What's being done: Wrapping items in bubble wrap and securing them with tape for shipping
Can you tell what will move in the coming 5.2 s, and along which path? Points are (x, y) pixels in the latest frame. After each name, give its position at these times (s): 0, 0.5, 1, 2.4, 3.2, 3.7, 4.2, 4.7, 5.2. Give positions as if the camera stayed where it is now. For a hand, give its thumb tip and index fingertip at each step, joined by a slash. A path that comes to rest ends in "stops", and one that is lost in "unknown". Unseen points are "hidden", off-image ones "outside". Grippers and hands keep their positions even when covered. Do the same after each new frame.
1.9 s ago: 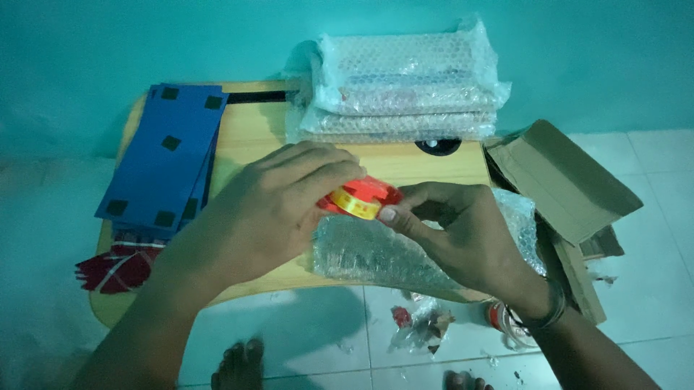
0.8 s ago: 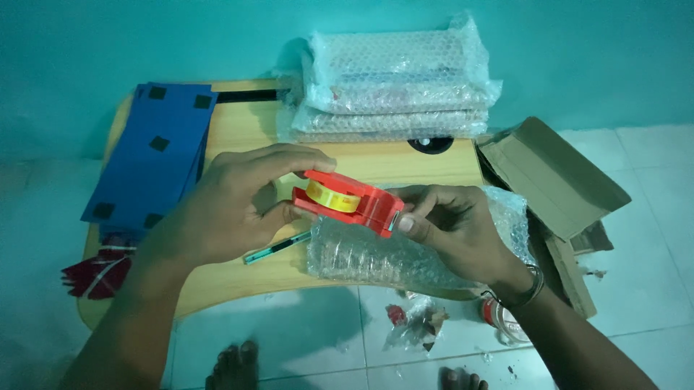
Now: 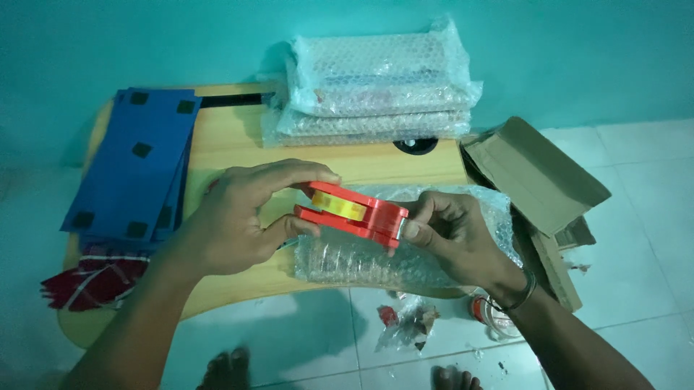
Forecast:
red tape dispenser: (351, 213) (237, 105) (213, 133) (252, 142) stops
piece of clear tape: hidden (451, 200) (459, 207) (396, 236) (341, 208) (348, 196) (382, 186) (388, 178) (390, 179)
left hand: (315, 234)/(327, 179) (207, 140)/(208, 81) (191, 155)/(181, 121) (382, 231)/(395, 230) (328, 230)/(327, 230) (338, 202)/(321, 198) (369, 174)/(362, 186) (376, 166)/(379, 169) (372, 172)/(386, 164)
right hand: (405, 234)/(420, 242) (470, 213)/(453, 206) (459, 221)/(456, 209) (448, 234)/(420, 197) (435, 218)/(437, 179) (429, 200)/(418, 183) (420, 212)/(417, 205) (410, 213)/(406, 191) (394, 230)/(393, 198)

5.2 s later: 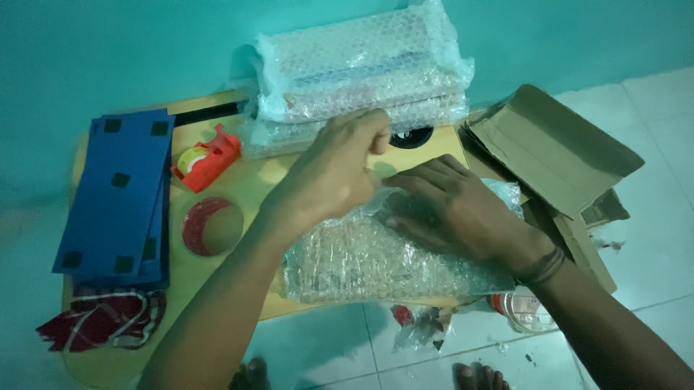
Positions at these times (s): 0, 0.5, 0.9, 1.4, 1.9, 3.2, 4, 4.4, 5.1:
red tape dispenser: (206, 160) (206, 160) (206, 160) (206, 160) (206, 160) (206, 160) (210, 150) (188, 142) (335, 210)
left hand: (361, 167)/(375, 158) (381, 157)/(400, 139) (387, 171)/(412, 139) (394, 194)/(402, 177) (390, 212)/(415, 197) (273, 168)/(272, 127) (224, 165)/(191, 135) (196, 154)/(173, 116) (318, 227)/(356, 176)
right hand: (394, 226)/(389, 191) (421, 207)/(421, 206) (410, 210)/(421, 200) (411, 213)/(411, 189) (432, 204)/(442, 212) (414, 208)/(410, 188) (400, 162)/(404, 144) (420, 161)/(426, 145) (350, 218)/(361, 203)

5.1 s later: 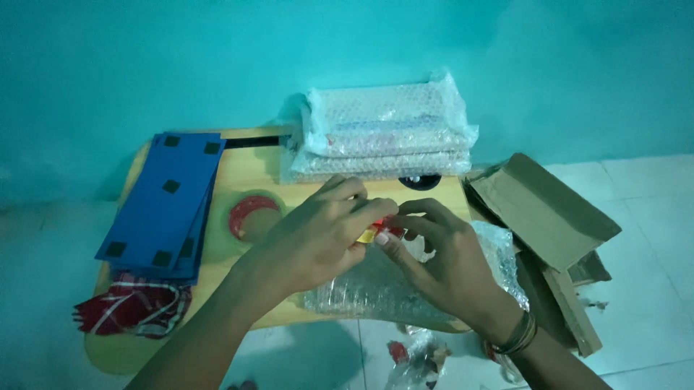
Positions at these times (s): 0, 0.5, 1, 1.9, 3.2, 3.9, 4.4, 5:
red tape dispenser: (376, 231) (374, 232) (366, 239) (376, 241) (255, 145) (251, 161) (261, 166) (261, 166)
piece of clear tape: hidden hidden hidden hidden (462, 223) (510, 220) (507, 238) (517, 227)
left hand: (352, 248)/(391, 208) (359, 250)/(386, 209) (349, 262)/(369, 213) (360, 269)/(373, 216) (256, 162)/(243, 122) (249, 168)/(240, 123) (495, 241)/(509, 227) (508, 215)/(507, 222)
right hand: (382, 243)/(390, 232) (398, 243)/(391, 243) (428, 240)/(416, 254) (416, 261)/(432, 267) (469, 236)/(460, 216) (519, 227)/(512, 208) (504, 247)/(527, 174) (550, 227)/(535, 180)

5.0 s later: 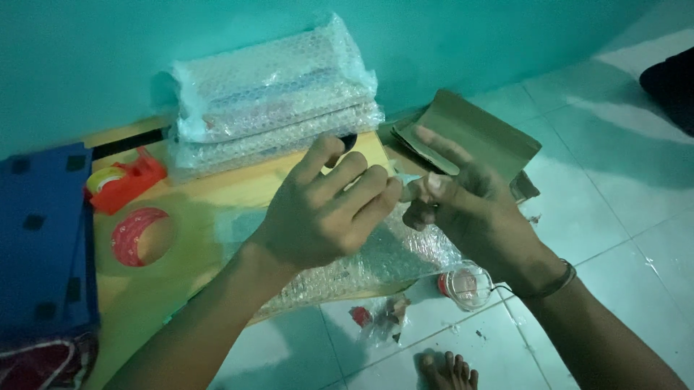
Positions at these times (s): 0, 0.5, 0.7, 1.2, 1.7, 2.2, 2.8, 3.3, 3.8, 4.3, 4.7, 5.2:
red tape dispenser: (126, 182) (126, 182) (126, 182) (126, 182) (126, 182) (126, 182) (126, 182) (126, 182) (126, 182) (126, 182) (126, 182) (105, 198)
bubble-wrapped flat package: (349, 258) (335, 257) (337, 253) (341, 247) (342, 251) (348, 247) (353, 244) (344, 243) (333, 249) (306, 261) (315, 262) (299, 263)
piece of clear tape: (406, 186) (369, 172) (393, 173) (405, 192) hidden hidden hidden hidden hidden hidden hidden hidden
left hand: (391, 177)/(392, 184) (366, 168)/(367, 171) (388, 166)/(391, 169) (399, 194)/(402, 199) (396, 199)/(396, 208) (389, 194)/(390, 209) (386, 210)/(398, 214) (353, 218)/(364, 234) (226, 155)/(226, 136) (342, 261)/(317, 213) (292, 269)/(278, 211) (102, 219)/(71, 179)
right hand: (431, 179)/(418, 130) (411, 207)/(416, 175) (401, 207)/(397, 188) (404, 211)/(404, 199) (406, 212)/(405, 191) (409, 212)/(403, 197) (422, 210)/(418, 204) (403, 214)/(408, 171) (405, 223)/(407, 175) (375, 225)/(371, 170) (356, 255)/(347, 224) (376, 232)/(362, 215)

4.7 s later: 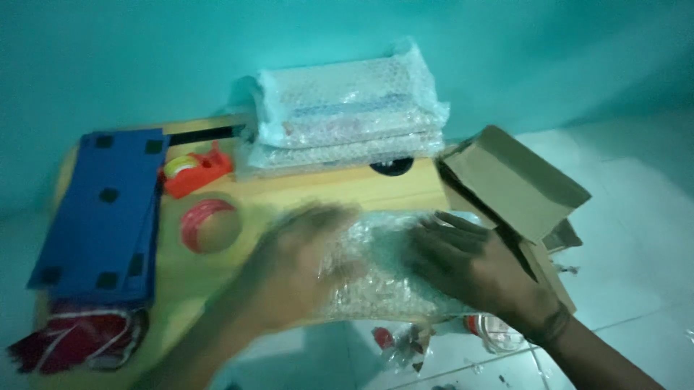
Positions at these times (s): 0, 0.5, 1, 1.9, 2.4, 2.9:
red tape dispenser: (196, 171) (196, 168) (297, 216) (207, 141) (219, 150) (224, 156)
bubble-wrapped flat package: (388, 265) (371, 263) (394, 253) (394, 253) (394, 253) (401, 247)
left hand: (362, 267)/(355, 211) (191, 187)/(173, 147) (280, 241)/(292, 198) (210, 162)/(189, 125) (220, 165)/(198, 128) (407, 236)/(387, 196)
right hand: (416, 268)/(413, 235) (437, 249)/(427, 229) (417, 254)/(409, 219) (429, 254)/(428, 195) (470, 211)/(480, 172) (488, 263)/(496, 280)

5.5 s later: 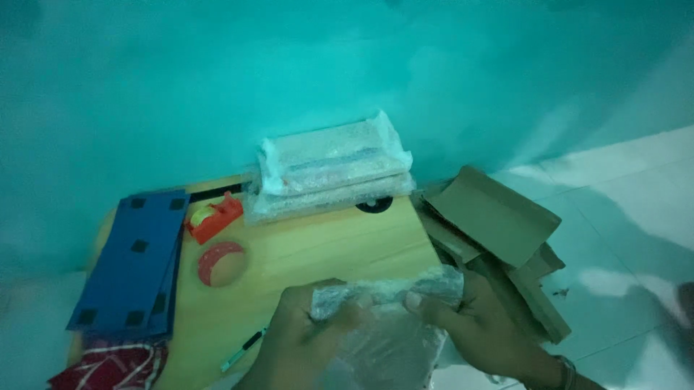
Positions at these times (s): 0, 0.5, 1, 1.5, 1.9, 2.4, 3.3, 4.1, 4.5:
bubble-wrapped flat package: (388, 329) (379, 325) (377, 342) (388, 351) (389, 344) (403, 346) (397, 333) (411, 328) (484, 330)
right hand: (420, 302)/(405, 293) (414, 292)/(399, 278) (413, 330)/(395, 303) (429, 350)/(404, 323) (417, 314)/(424, 335) (421, 307)/(421, 276) (413, 330)/(426, 290) (436, 278)/(438, 282) (479, 290)/(458, 289)

